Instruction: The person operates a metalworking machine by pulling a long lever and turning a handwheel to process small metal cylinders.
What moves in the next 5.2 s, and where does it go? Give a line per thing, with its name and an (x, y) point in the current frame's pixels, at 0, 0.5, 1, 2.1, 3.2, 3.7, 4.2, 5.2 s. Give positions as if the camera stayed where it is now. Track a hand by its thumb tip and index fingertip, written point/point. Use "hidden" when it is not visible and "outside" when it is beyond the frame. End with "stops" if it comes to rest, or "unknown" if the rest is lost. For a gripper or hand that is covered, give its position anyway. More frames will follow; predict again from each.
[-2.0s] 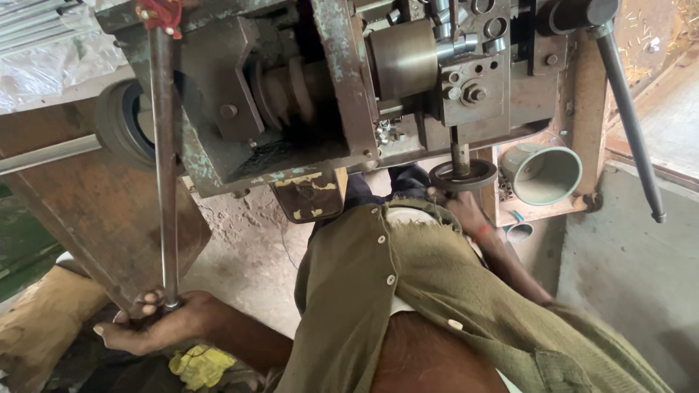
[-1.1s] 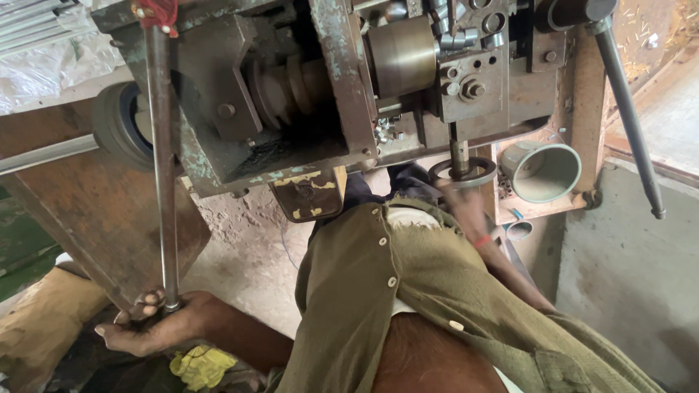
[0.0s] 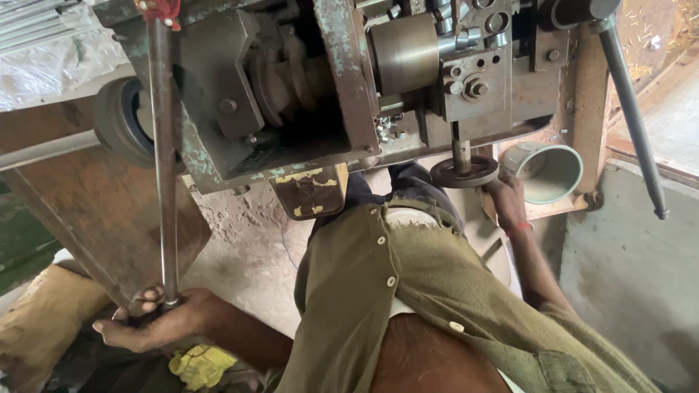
left hand: (143, 302)/(102, 324) (93, 337)/(123, 317) (101, 339)/(126, 315) (101, 342)/(113, 315) (92, 338)/(124, 319) (106, 335)/(116, 317) (105, 339)/(134, 318) (93, 338)/(121, 319)
right hand: (476, 182)/(468, 177) (504, 165)/(476, 163) (503, 163)/(473, 175) (436, 195)/(433, 186) (510, 159)/(478, 184) (480, 175)/(474, 168) (451, 179)/(450, 175) (508, 165)/(475, 165)

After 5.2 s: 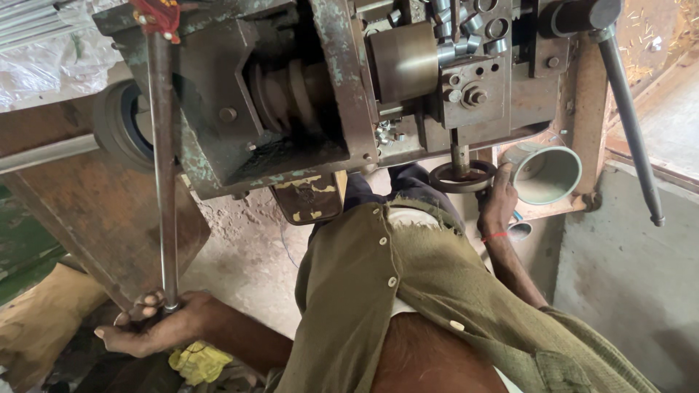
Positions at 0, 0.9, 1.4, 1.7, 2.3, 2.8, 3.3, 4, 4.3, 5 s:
left hand: (97, 337)/(125, 318) (101, 336)/(132, 319) (105, 337)/(133, 315) (101, 339)/(128, 321) (106, 338)/(130, 319) (105, 335)/(133, 319) (117, 340)/(141, 322) (92, 336)/(123, 324) stops
right hand: (511, 164)/(477, 164) (453, 203)/(443, 205) (440, 201)/(436, 188) (441, 182)/(443, 179) (518, 163)/(484, 169) (452, 181)/(447, 175) (469, 184)/(458, 175) (446, 197)/(442, 199) (510, 167)/(477, 166) (447, 176)/(444, 175)

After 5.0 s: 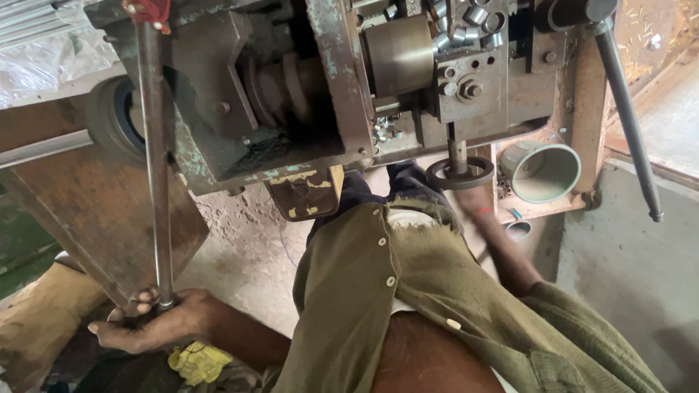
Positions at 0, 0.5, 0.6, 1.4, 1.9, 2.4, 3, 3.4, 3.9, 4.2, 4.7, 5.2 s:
long steel lever with red pivot: (157, 168) (166, 167) (162, 168) (160, 171) (165, 171) (160, 173) (166, 170) (164, 171) (166, 170) (190, 155) (443, 101) (479, 114)
dark metal handwheel: (460, 172) (460, 170) (462, 171) (461, 174) (464, 174) (460, 172) (465, 173) (463, 174) (463, 174) (476, 184) (570, 306) (571, 336)
left hand: (92, 329)/(123, 314) (108, 330)/(132, 312) (100, 328)/(128, 311) (93, 330)/(125, 318) (99, 327)/(130, 315) (96, 330)/(130, 318) (95, 328)/(127, 313) (96, 330)/(128, 316) (100, 330)/(131, 313) (167, 270)/(113, 307) (276, 161)/(299, 173) (304, 140)/(318, 158)
right hand: (447, 172)/(444, 171) (459, 173)/(459, 166) (443, 181)/(447, 176) (507, 163)/(476, 162) (469, 182)/(467, 176) (445, 201)/(440, 197) (474, 191)/(472, 179) (483, 174)/(467, 178) (516, 161)/(484, 182) (444, 192)/(447, 190) (562, 320)/(559, 320) (563, 335)/(556, 334)

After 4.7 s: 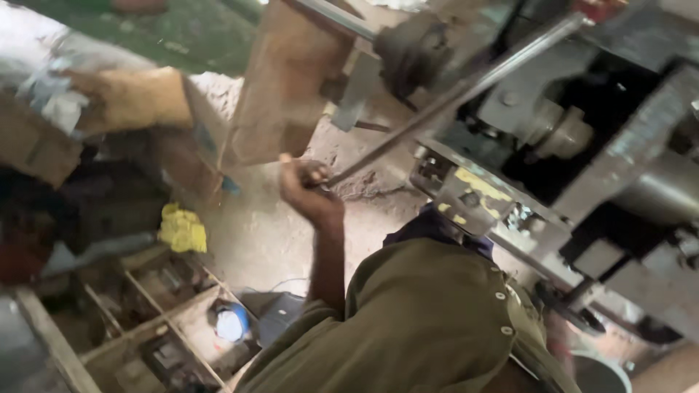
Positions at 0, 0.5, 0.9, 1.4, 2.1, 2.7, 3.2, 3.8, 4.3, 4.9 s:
long steel lever with red pivot: (446, 104) (481, 117) (492, 126) (512, 123) (527, 118) (484, 114) (274, 127) (153, 188) (157, 195) (172, 188)
dark metal handwheel: (569, 308) (570, 338) (561, 352) (553, 362) (560, 360) (553, 335) (497, 227) (446, 182) (450, 180) (456, 176)
left hand: (280, 162)/(302, 173) (307, 141)/(322, 159) (318, 141)/(330, 160) (328, 127)/(342, 148) (339, 119)/(352, 135) (304, 130)/(320, 151) (141, 248)/(165, 239) (122, 332)/(83, 353) (121, 340)/(94, 359) (117, 351)/(137, 331)
right hand: (561, 322)/(558, 322) (562, 337)/(554, 336) (546, 307)/(535, 305) (529, 282)/(517, 280) (521, 266)/(506, 265) (517, 252)/(499, 252) (503, 218)/(483, 218) (493, 171)/(465, 181) (420, 189)/(416, 190) (465, 189)/(459, 175)

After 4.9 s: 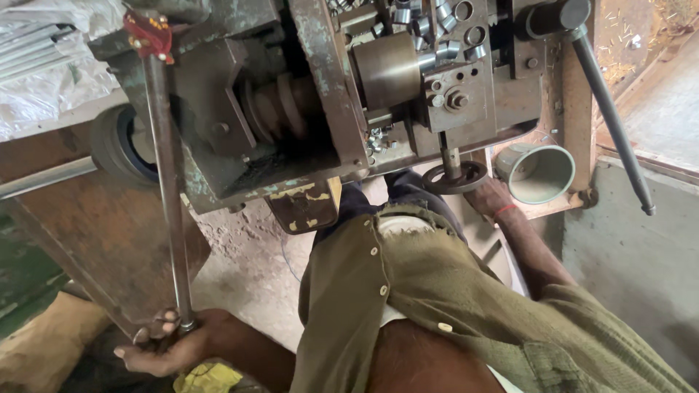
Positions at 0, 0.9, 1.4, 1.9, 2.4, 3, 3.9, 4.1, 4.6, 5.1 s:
long steel lever with red pivot: (170, 194) (174, 183) (171, 180) stops
left hand: (117, 357)/(137, 336) (107, 340)/(135, 321) (108, 337)/(137, 319) (111, 338)/(135, 317) (143, 319)/(115, 330) (101, 337)/(133, 321) (133, 326)/(109, 332) (130, 329)/(113, 332) (135, 321)/(121, 326) (106, 333)/(139, 321)
right hand: (463, 190)/(457, 176) (509, 170)/(479, 168) (495, 174)/(472, 189) (478, 201)/(466, 206) (430, 191)/(431, 181) (493, 175)/(471, 181) (467, 173)/(464, 170) (461, 204)/(448, 206) (434, 193)/(427, 184) (470, 182)/(455, 189)

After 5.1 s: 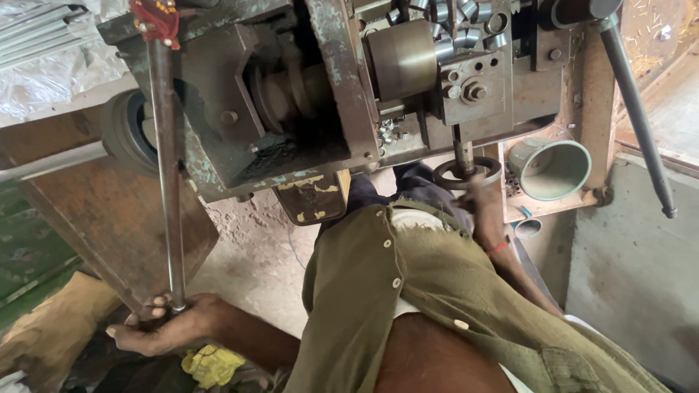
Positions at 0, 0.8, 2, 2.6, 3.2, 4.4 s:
left hand: (111, 333)/(143, 321) (113, 337)/(141, 319) (103, 335)/(136, 322) (106, 333)/(136, 320) (140, 327)/(130, 330) (110, 334)/(142, 321)
right hand: (472, 179)/(458, 187) (454, 179)/(445, 182) (450, 180)/(450, 170) (514, 161)/(481, 174) (460, 170)/(457, 179) (466, 179)/(456, 195)

